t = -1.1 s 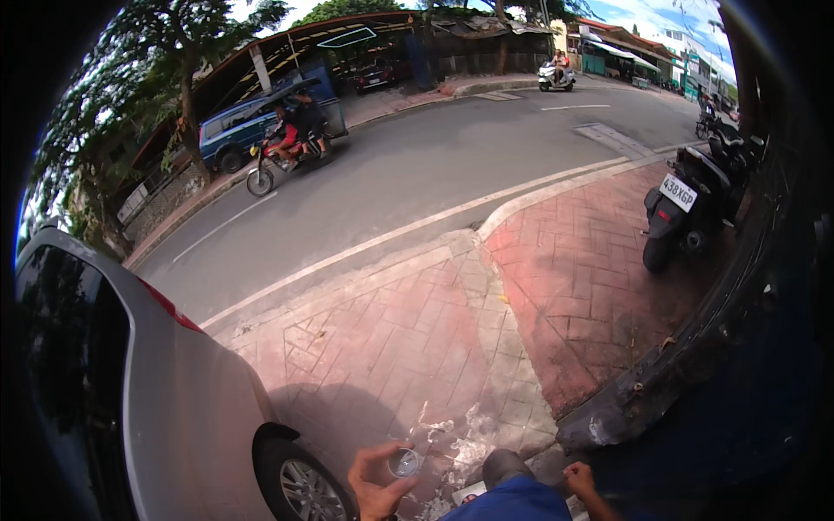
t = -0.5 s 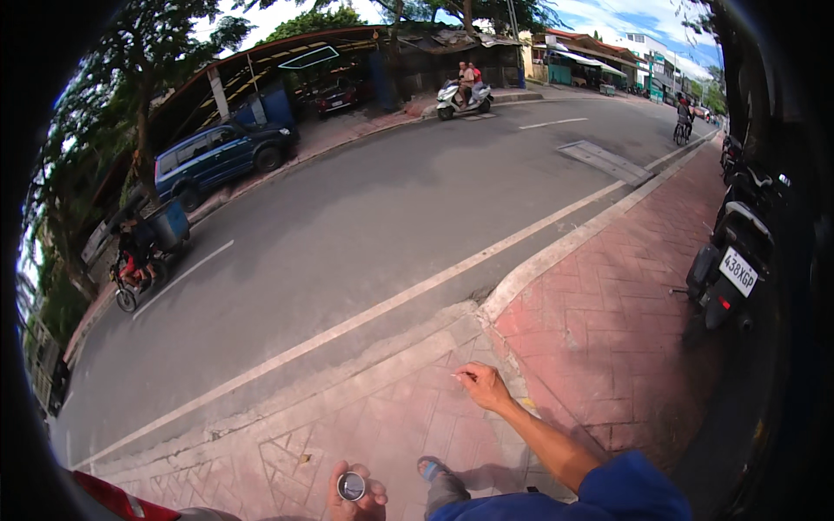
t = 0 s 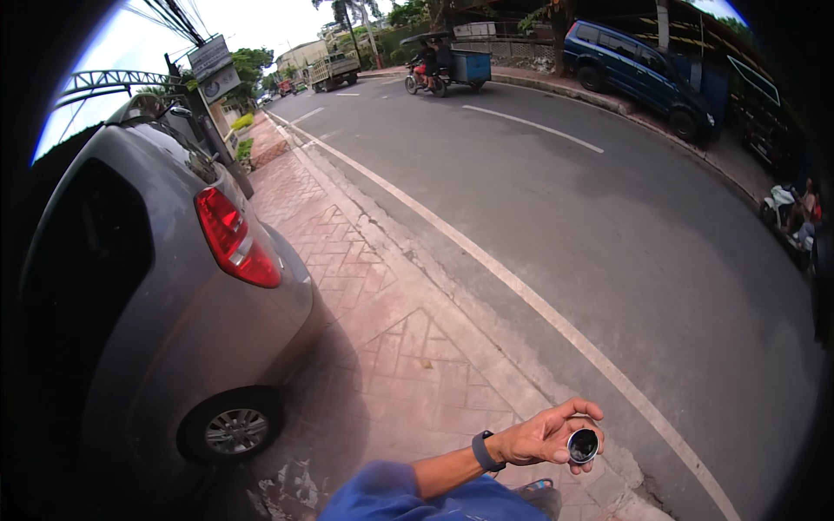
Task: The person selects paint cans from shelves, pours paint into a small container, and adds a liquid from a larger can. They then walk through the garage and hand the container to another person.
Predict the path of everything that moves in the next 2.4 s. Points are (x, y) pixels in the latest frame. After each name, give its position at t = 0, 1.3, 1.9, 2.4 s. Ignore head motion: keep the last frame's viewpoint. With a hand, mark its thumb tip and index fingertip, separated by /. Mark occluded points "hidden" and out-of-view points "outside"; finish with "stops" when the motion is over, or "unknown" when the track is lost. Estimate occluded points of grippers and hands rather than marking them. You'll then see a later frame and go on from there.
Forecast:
small round metal paint container: (582, 445) hidden (758, 194) (746, 171)
left hand: (561, 458)/(602, 415) (751, 217)/(754, 221) (755, 191)/(757, 192) (743, 169)/(748, 172)
right hand: outside (701, 437)/(696, 440) (775, 254)/(774, 255) (748, 274)/(747, 275)

